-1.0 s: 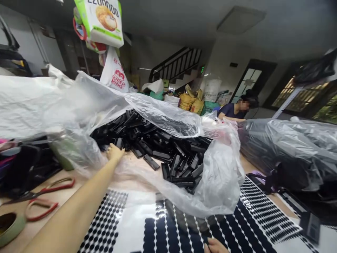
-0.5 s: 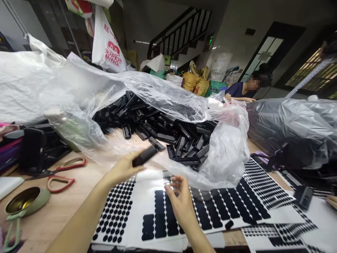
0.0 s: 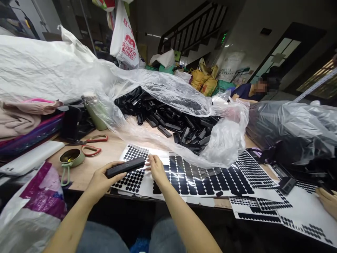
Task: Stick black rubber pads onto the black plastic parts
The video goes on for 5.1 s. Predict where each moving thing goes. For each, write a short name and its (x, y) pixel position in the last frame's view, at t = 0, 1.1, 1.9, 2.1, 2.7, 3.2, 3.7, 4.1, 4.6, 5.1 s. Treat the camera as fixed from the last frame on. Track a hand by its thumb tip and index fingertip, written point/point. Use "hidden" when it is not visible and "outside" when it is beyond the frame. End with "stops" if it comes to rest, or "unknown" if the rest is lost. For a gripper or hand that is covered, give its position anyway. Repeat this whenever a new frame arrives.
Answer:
black plastic part: (125, 167) (138, 177) (146, 177) (146, 177) (147, 177) (144, 178) (144, 179) (144, 179) (118, 191) outside
black plastic part: hidden hidden hidden hidden hidden hidden hidden (147, 173) (119, 185) outside
oblong black rubber pad: hidden hidden (167, 166) (167, 166) (165, 164) (146, 176) hidden hidden hidden hidden
left hand: (125, 171)/(123, 162) (142, 180)/(141, 170) (146, 182)/(145, 172) (145, 182)/(145, 172) (146, 182)/(146, 172) (144, 184)/(146, 173) (144, 183)/(146, 174) (144, 184)/(144, 174) (106, 189)/(111, 191) outside
right hand: (150, 155)/(145, 159) (150, 171)/(149, 174) (168, 166)/(170, 165) (166, 166)/(169, 164) (169, 164)/(167, 166) (145, 178)/(144, 182) (146, 178)/(144, 182) (146, 175)/(156, 173) (119, 189)/(138, 164) outside

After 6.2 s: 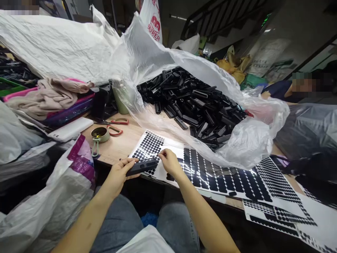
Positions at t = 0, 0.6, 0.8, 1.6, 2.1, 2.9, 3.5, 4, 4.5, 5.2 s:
black plastic part: (142, 167) (141, 169) (142, 170) (154, 171) (155, 172) (155, 174) (154, 174) (143, 175) hidden hidden
oblong black rubber pad: hidden hidden hidden (178, 160) (169, 167) (168, 170) (167, 171) hidden hidden hidden
left hand: (136, 159)/(138, 159) (140, 162)/(141, 161) (141, 161)/(143, 160) (150, 165)/(151, 164) (149, 165)/(152, 164) (150, 166)/(153, 166) (150, 167)/(153, 166) (129, 169)/(133, 166) (130, 136)/(125, 128) (196, 128)/(196, 129)
right hand: (159, 154)/(159, 157) (148, 165)/(148, 168) (150, 165)/(149, 166) (183, 158)/(181, 159) (171, 166)/(170, 169) (170, 169)/(170, 173) (170, 170)/(170, 173) (162, 168)/(166, 166) (168, 171)/(169, 173) outside

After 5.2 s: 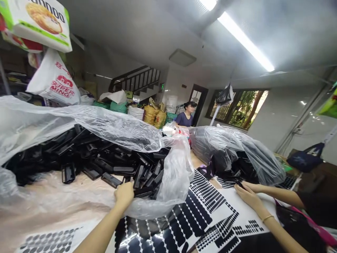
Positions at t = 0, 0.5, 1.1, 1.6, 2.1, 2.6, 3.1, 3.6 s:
black plastic part: (128, 180) outside outside outside outside outside outside outside
left hand: (129, 187)/(131, 189) outside outside outside outside outside outside outside
right hand: (241, 190)/(241, 189) outside outside outside outside outside outside outside

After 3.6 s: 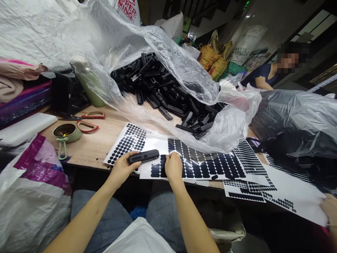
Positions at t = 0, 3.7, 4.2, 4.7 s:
black plastic part: hidden (186, 117) (171, 127) (143, 169)
left hand: (141, 161)/(138, 151) (186, 128)/(187, 126) (174, 122)/(171, 126) (147, 158)/(148, 166)
right hand: (169, 156)/(168, 157) (196, 167)/(195, 167) unknown

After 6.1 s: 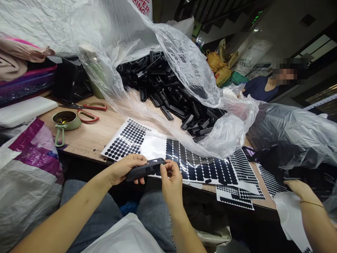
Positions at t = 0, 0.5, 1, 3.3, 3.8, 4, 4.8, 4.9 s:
black plastic part: (146, 169) (115, 163) (113, 160) hidden hidden hidden hidden hidden
black plastic part: hidden hidden hidden hidden (117, 149) (118, 153) (131, 156) (134, 156)
left hand: (149, 162)/(148, 167) (120, 155)/(118, 159) (116, 152)/(116, 156) unknown
right hand: (163, 165)/(162, 170) (143, 146)/(142, 148) (133, 146)/(133, 150) (148, 150)/(146, 149) (136, 147)/(135, 150) (130, 147)/(130, 151) (151, 155)/(154, 152) (158, 159)/(161, 158)

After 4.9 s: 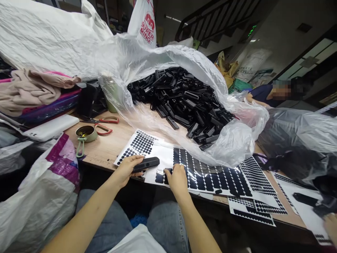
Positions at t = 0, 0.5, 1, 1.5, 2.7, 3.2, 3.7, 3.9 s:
black plastic part: (145, 164) (148, 165) (148, 169) (149, 172) hidden hidden hidden hidden
black plastic part: (172, 122) (172, 122) (172, 122) (172, 122) (172, 122) (171, 122) (137, 154) (128, 155)
left hand: (143, 159)/(145, 157) (144, 159)/(147, 158) (147, 163)/(152, 161) (150, 164)/(155, 162) unknown
right hand: (167, 167)/(170, 166) (170, 170)/(172, 169) (156, 168)/(156, 172) (155, 170)/(154, 173) (166, 147)/(170, 145) (171, 126)/(175, 125) (147, 151)/(148, 150) (150, 150)/(149, 151)

